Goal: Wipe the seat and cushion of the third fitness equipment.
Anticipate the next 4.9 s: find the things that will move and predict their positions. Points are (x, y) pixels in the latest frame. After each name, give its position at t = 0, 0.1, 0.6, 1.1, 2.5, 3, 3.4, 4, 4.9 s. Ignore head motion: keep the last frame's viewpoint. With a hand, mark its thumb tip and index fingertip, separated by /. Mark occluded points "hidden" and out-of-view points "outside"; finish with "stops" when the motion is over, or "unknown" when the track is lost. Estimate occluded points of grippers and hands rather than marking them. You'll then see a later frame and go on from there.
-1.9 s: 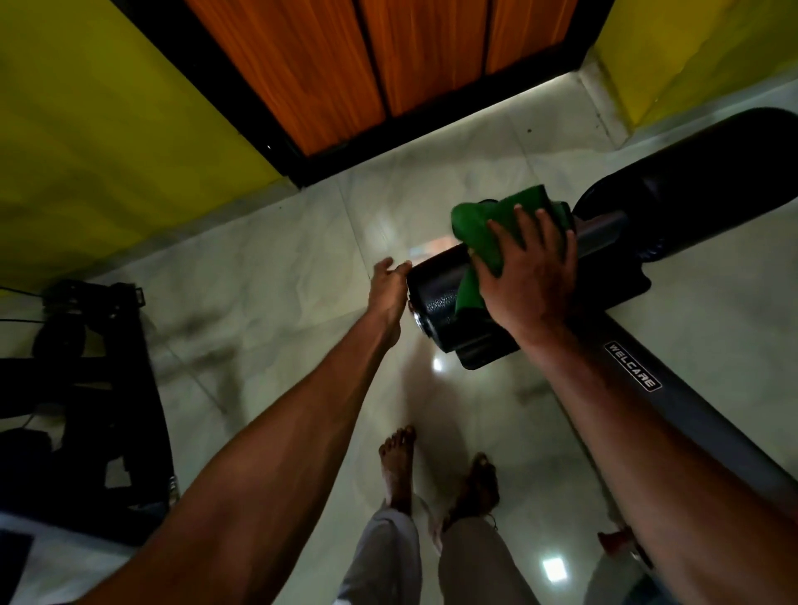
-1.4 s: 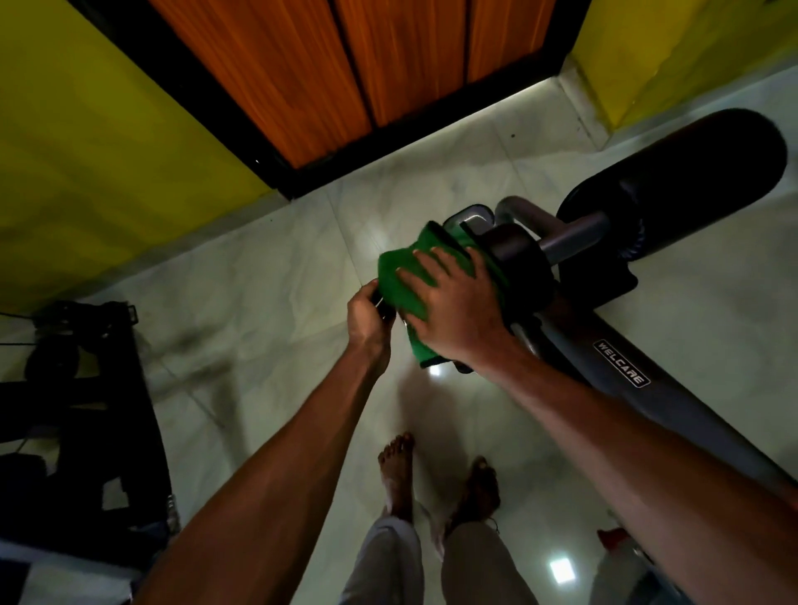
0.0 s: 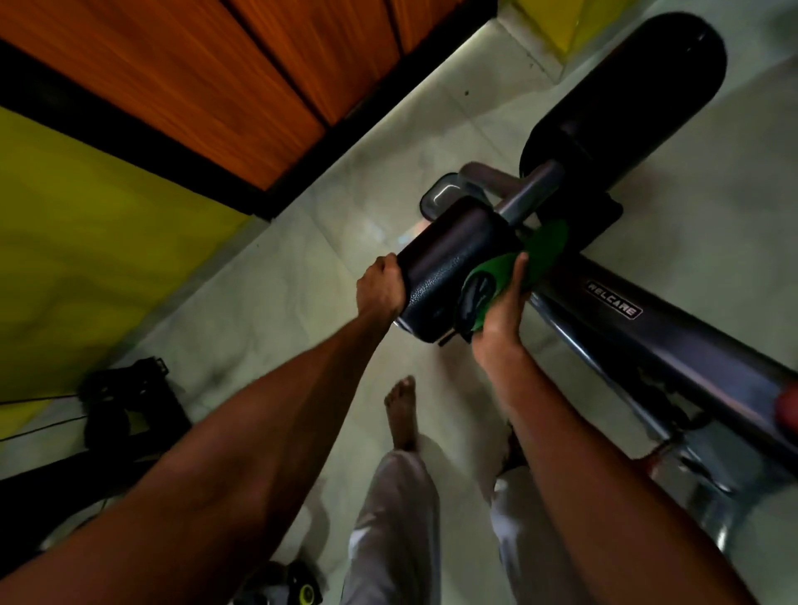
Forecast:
green cleaning cloth: (501, 281) (489, 288) (433, 324) (417, 238) (659, 73) (655, 99) (698, 83) (675, 95) (697, 104)
left hand: (385, 261)/(398, 271) (389, 260)/(401, 270) (394, 256)/(418, 281) (406, 213)/(422, 246) (598, 64)/(600, 106) (590, 70)/(597, 120) (577, 82)/(561, 141) (614, 30)/(577, 109) (595, 48)/(571, 91)

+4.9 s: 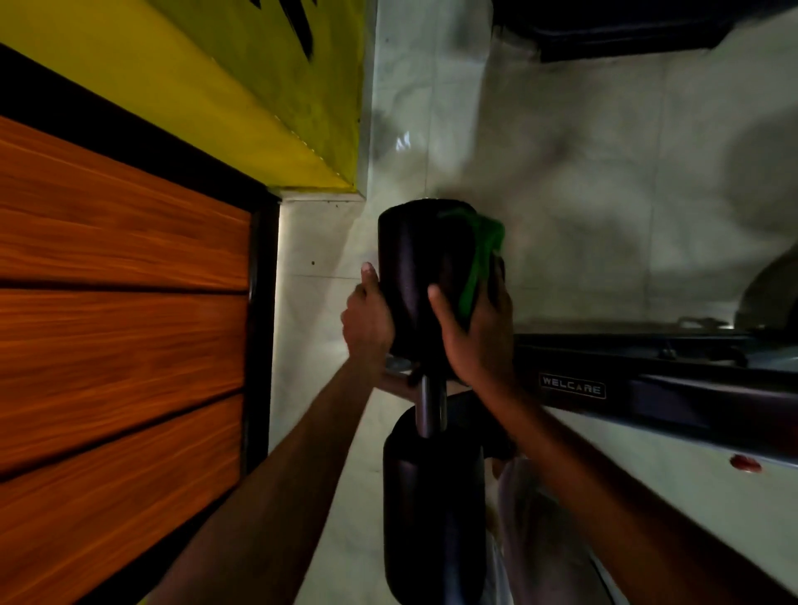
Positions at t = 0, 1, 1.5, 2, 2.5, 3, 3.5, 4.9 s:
green cleaning cloth: (474, 259) (475, 280) (471, 267) (471, 261) (482, 273) (480, 273) (479, 271) (490, 293)
left hand: (365, 269)/(380, 285) (378, 267)/(387, 280) (361, 271)/(368, 295) (371, 265)/(408, 284) (400, 262)/(394, 281) (372, 263)/(375, 292) (379, 257)/(403, 283) (360, 255)/(380, 278)
right hand: (434, 286)/(476, 249) (430, 307)/(477, 271) (422, 306)/(477, 259) (426, 296)/(480, 251) (445, 293)/(478, 271) (439, 299)/(478, 270) (436, 302)/(474, 269) (474, 285)/(469, 294)

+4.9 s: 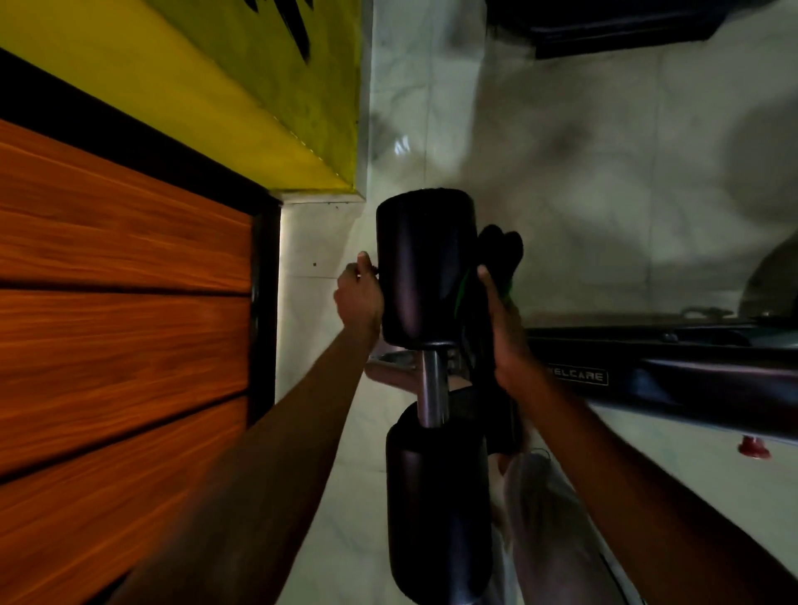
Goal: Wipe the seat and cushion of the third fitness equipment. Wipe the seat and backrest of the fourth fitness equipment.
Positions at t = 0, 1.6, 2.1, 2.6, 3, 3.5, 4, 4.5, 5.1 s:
green cleaning cloth: (489, 281) (478, 210) (465, 242) (439, 279) (460, 325) hidden hidden hidden hidden
left hand: (359, 247)/(379, 271) (377, 246)/(392, 270) (387, 252)/(398, 272) (336, 255)/(384, 272) (385, 262)/(411, 289) unknown
right hand: (472, 271)/(468, 284) (477, 234)/(476, 248) (419, 263)/(463, 238) (399, 316)/(442, 272) (431, 338)/(463, 342) unknown

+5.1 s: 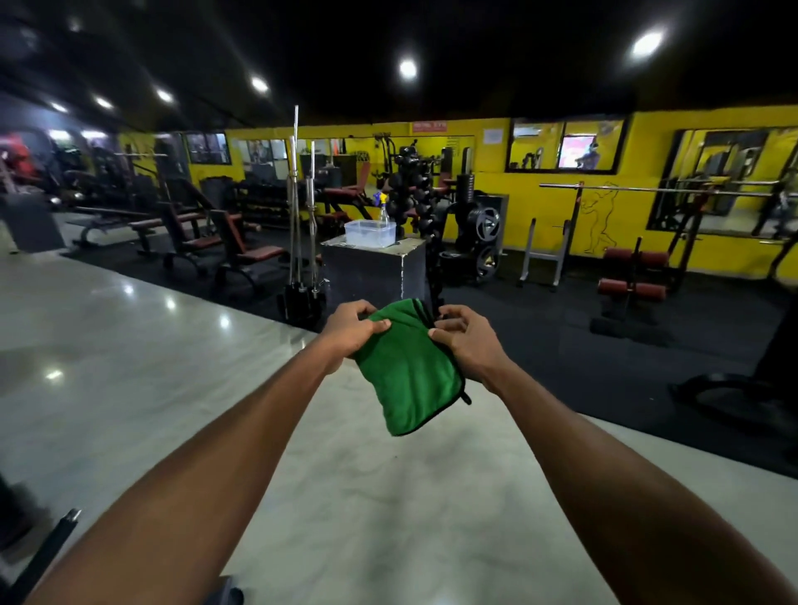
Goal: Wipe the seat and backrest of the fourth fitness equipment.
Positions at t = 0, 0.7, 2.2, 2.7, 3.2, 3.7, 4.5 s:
green cleaning cloth: (409, 364) (343, 298) (93, 291) outside outside outside outside
left hand: (391, 323)/(386, 320) (316, 277)/(315, 272) (70, 284)/(67, 290) outside outside outside outside
right hand: (427, 334)/(437, 317) (353, 293)/(347, 287) (103, 290)/(72, 283) outside outside outside outside

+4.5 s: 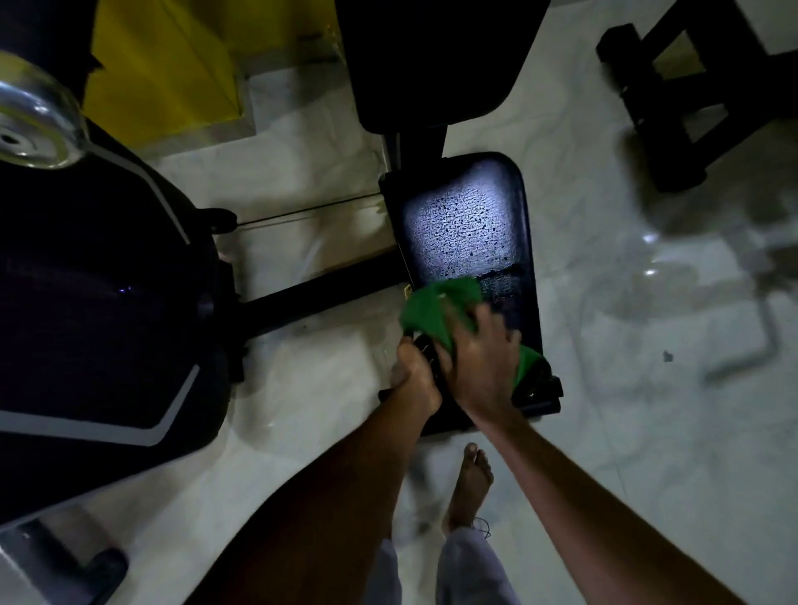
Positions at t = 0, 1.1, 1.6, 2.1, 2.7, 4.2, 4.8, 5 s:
green cleaning cloth: (451, 316) (503, 221) (485, 210) (448, 206) (427, 186) (519, 233) (527, 285) (519, 331)
left hand: (420, 327)/(447, 334) (426, 317)/(440, 321) (411, 312)/(414, 318) (409, 326)/(406, 326) (409, 329)/(404, 324) (410, 312)/(411, 319) (429, 305)/(458, 315) (426, 313)/(464, 321)
right hand: (439, 335)/(456, 297) (497, 243)/(517, 211) (464, 230)/(478, 189) (421, 221)/(427, 184) (416, 214)/(403, 172) (502, 247)/(537, 235) (509, 301)/(540, 287) (497, 356)/(538, 331)

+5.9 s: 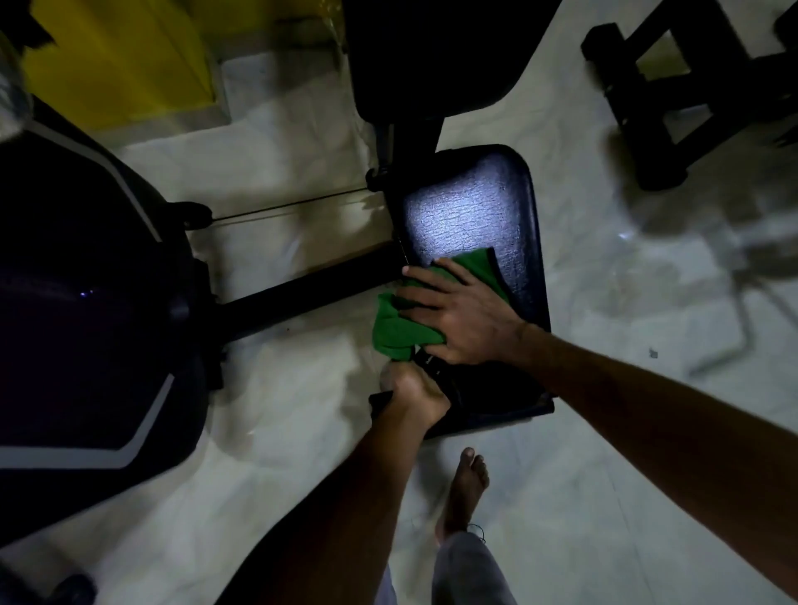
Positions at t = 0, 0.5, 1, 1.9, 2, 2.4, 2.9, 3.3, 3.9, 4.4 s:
green cleaning cloth: (430, 306) (388, 191) (493, 149) (414, 165) (400, 183) (502, 226) (541, 338) (489, 409) (438, 404) (484, 207)
left hand: (418, 334)/(442, 330) (417, 313)/(439, 317) (405, 320)/(417, 333) (427, 324)/(458, 338) (433, 340)/(464, 351) (433, 363)/(458, 363) (425, 353)/(460, 362) (411, 355)/(443, 379) (398, 366)/(414, 388) (520, 213)/(461, 196)
right hand: (425, 342)/(406, 308) (382, 212)/(392, 192) (452, 135)/(483, 146) (381, 190)/(397, 156) (377, 206)/(381, 174) (472, 255)/(508, 214) (506, 360)/(562, 345) (483, 379)/(466, 412) (428, 368)/(419, 378) (528, 248)/(571, 208)

